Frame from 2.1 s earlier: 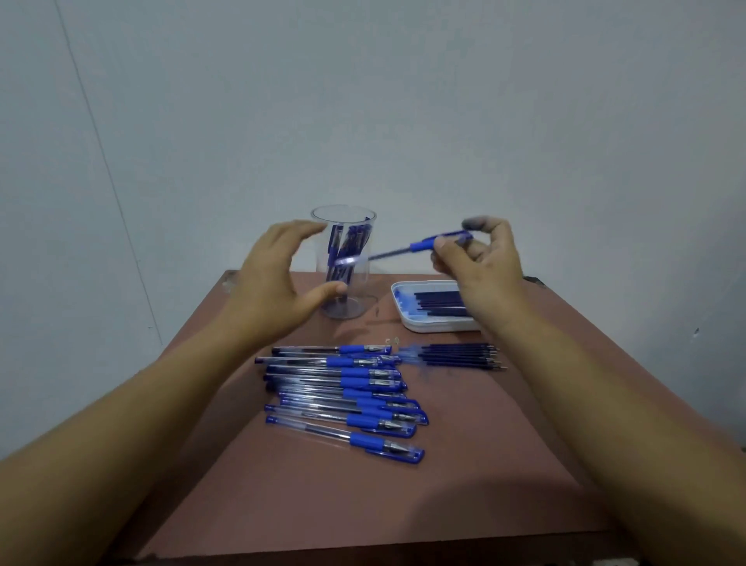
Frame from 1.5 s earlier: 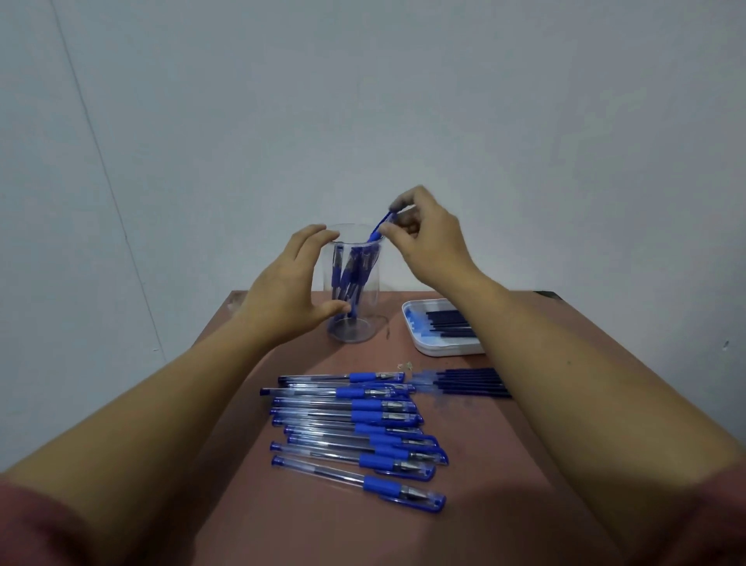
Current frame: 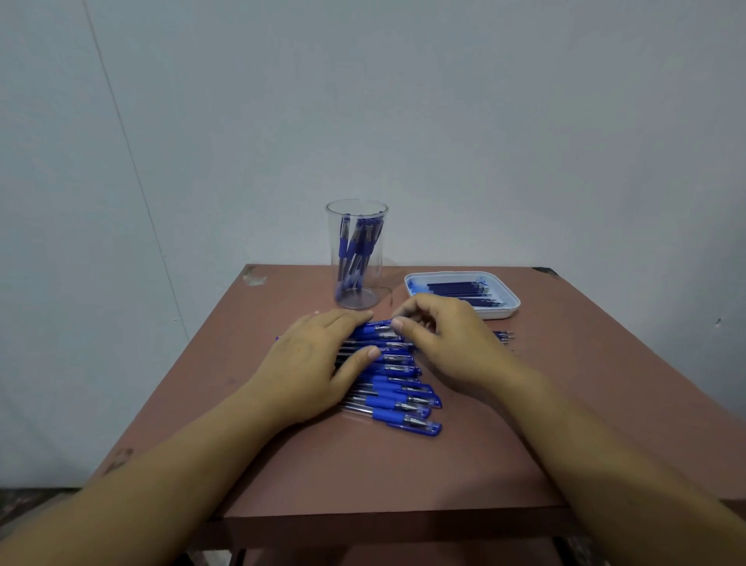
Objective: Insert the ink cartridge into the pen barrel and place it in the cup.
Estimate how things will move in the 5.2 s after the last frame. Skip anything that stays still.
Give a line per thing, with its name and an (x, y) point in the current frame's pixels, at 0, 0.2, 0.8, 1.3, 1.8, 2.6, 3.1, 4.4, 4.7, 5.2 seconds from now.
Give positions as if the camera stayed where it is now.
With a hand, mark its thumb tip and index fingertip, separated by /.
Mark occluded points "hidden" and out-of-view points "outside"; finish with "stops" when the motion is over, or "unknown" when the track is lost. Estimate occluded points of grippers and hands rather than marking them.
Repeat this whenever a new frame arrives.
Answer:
blue gel pen: (356, 330) (354, 329) (378, 325) (361, 327) (368, 331) (377, 337) (376, 335) (366, 334) stops
clear pen cap with blue clip: (388, 327) (395, 318) (416, 323) (439, 325) (441, 373) (443, 380) stops
silver pen tip cone: hidden hidden hidden (391, 324) (402, 331) (412, 339) (409, 339) hidden (420, 363) (420, 363)
left hand: (377, 348)/(372, 313) (370, 331)/(375, 315) (400, 329)/(401, 316) (373, 327)/(385, 317) (375, 338)/(385, 322) (391, 339)/(398, 329) (389, 341)/(387, 334) (376, 335)/(375, 330) stops
right hand: (393, 320)/(390, 323) (405, 303)/(400, 310) (418, 326)/(414, 323) (447, 324)/(445, 323) (439, 362)/(440, 356) (411, 336)/(410, 338) (409, 344)/(408, 335) (439, 349)/(424, 349) (435, 337)/(416, 329) (434, 331)/(432, 330)

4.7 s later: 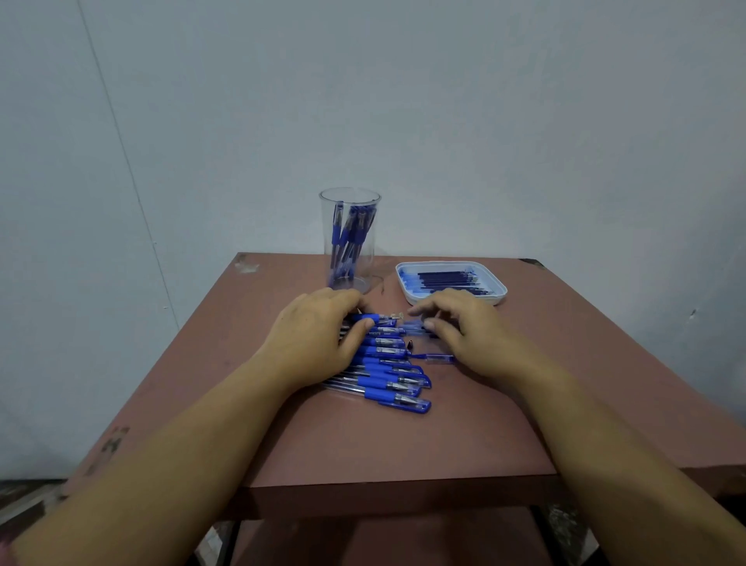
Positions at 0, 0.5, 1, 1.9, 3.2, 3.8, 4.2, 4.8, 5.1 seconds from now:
blue ink cartridge: (395, 317) (408, 317) (419, 321) (423, 323) (447, 323) hidden hidden hidden hidden
right hand: (425, 322)/(406, 314) (424, 316)/(423, 314) (406, 328)/(401, 315) (402, 328)/(393, 316) (442, 319)/(433, 313) (448, 300)/(443, 300) (445, 285)/(441, 280) (443, 293)/(442, 292) (443, 293)/(445, 291)

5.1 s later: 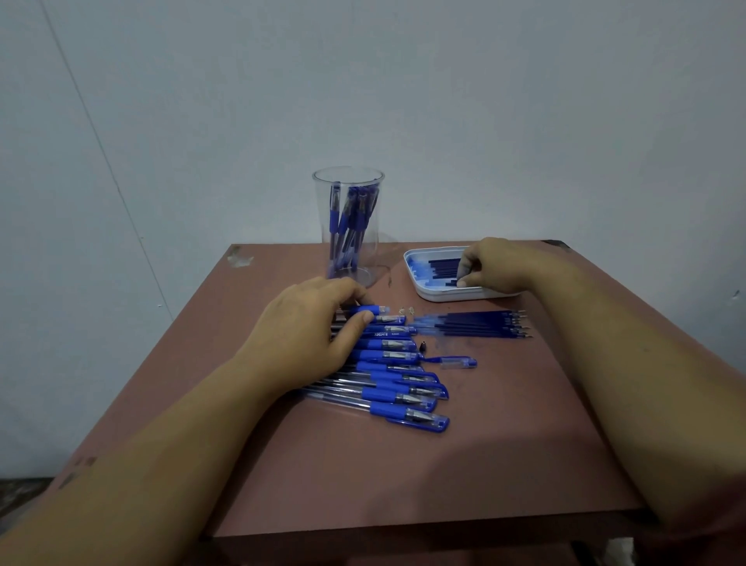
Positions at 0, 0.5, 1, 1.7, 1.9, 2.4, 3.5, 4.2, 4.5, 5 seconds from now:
silver pen tip cone: (423, 347) (423, 347) (423, 347) (423, 347) (423, 347) (423, 347) (423, 347) (423, 347) (423, 346) (421, 303)
blue ink cartridge: (450, 282) (427, 269) (445, 296) (429, 303) (427, 305) (416, 317) (408, 309) (395, 304) stops
right hand: (458, 284)/(460, 281) (433, 270)/(433, 269) (446, 301)/(443, 299) (435, 307)/(432, 303) (431, 311)/(430, 308) (414, 322)/(406, 313) (418, 313)/(411, 305) (414, 312)/(408, 300) (416, 341)/(415, 337) (423, 304)/(418, 302)

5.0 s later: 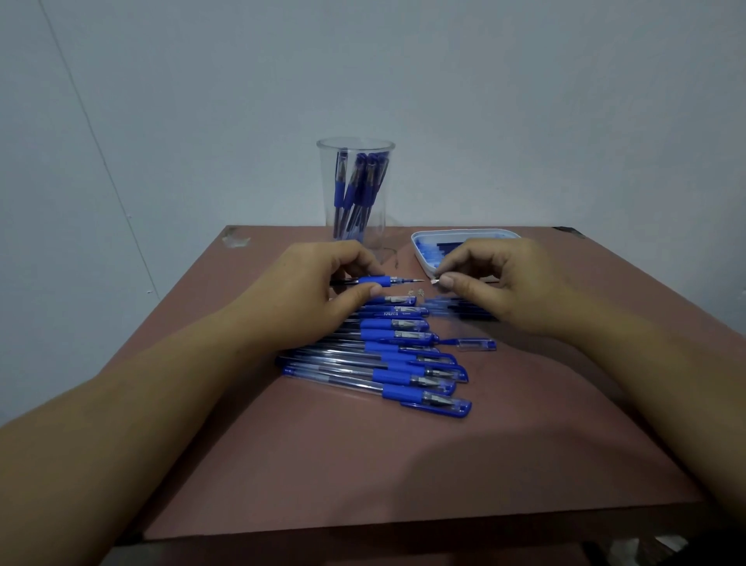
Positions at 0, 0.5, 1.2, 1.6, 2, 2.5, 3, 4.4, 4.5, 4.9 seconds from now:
silver pen tip cone: (436, 280) (415, 282) (417, 283) (413, 283) (413, 284) (414, 283) (415, 284) (411, 276) stops
right hand: (438, 281)/(434, 277) (419, 290)/(413, 277) (410, 291)/(406, 265) (413, 286)/(401, 275) (413, 285)/(406, 284) (408, 293)/(402, 275) (409, 297)/(408, 276) (436, 312)/(437, 294) (441, 322)/(444, 307) (473, 347)/(471, 337)

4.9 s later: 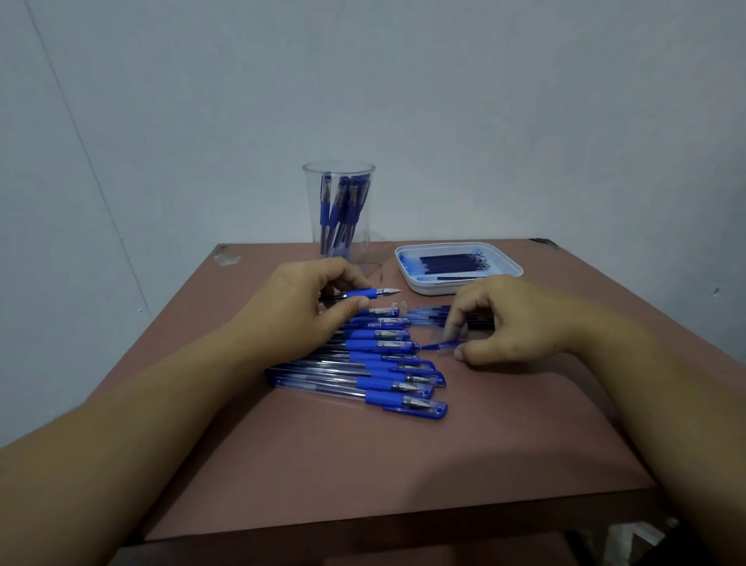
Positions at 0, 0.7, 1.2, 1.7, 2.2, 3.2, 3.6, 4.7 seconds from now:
blue gel pen: (345, 294) (349, 295) (352, 292) (364, 289) (406, 183) (346, 203) hidden hidden
blue gel pen: (364, 312) (364, 312) (364, 312) (364, 312) (364, 312) (364, 312) (364, 312) (367, 266)
clear pen cap with blue clip: (446, 345) (410, 294) (400, 288) (404, 282) (464, 167) (352, 170) hidden hidden
clear pen cap with blue clip: (386, 312) (386, 312) (386, 312) (386, 312) (386, 312) (386, 312) (386, 312) (413, 270)
left hand: (367, 301)/(367, 291) (370, 302)/(374, 292) (370, 299)/(372, 288) (375, 296)/(375, 283) (325, 207)/(298, 157) (342, 236)/(329, 161) (370, 304)/(352, 262) (396, 285)/(400, 271)
right hand: (451, 354)/(449, 344) (408, 298)/(402, 290) (399, 293)/(393, 280) (400, 285)/(396, 278) (457, 174)/(458, 159) (357, 168)/(349, 162) (395, 280)/(387, 271) (415, 274)/(414, 272)

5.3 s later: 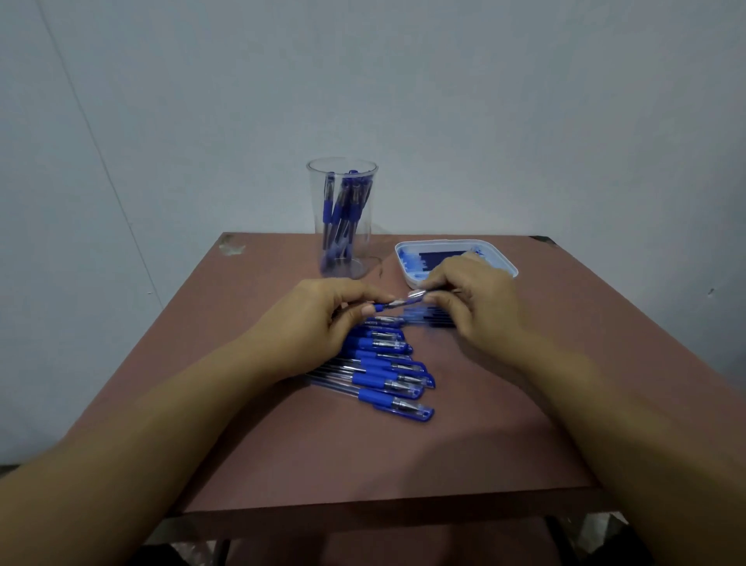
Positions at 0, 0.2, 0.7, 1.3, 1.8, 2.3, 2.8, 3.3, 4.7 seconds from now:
blue gel pen: (364, 308) (348, 299) (343, 301) (350, 310) stops
clear pen cap with blue clip: (411, 298) (423, 316) (435, 351) stops
silver pen tip cone: (393, 303) (387, 292) (393, 296) (402, 302) (402, 303) (398, 304) (401, 305) (410, 301) (422, 339)
blue ink cartridge: hidden hidden hidden hidden hidden hidden hidden (395, 302) (410, 305)
left hand: (370, 304)/(393, 296) (362, 300)/(378, 282) (369, 304)/(377, 284) (377, 311)/(388, 290) (377, 312)/(388, 289) (376, 313)/(388, 292) stops
right hand: (427, 291)/(421, 292) (434, 310)/(434, 309) (427, 322)/(421, 316) (402, 309)/(397, 293) (397, 308)/(398, 291) (398, 302)/(400, 305) (394, 311)/(396, 293) (406, 308)/(402, 296) (404, 314)/(397, 295)

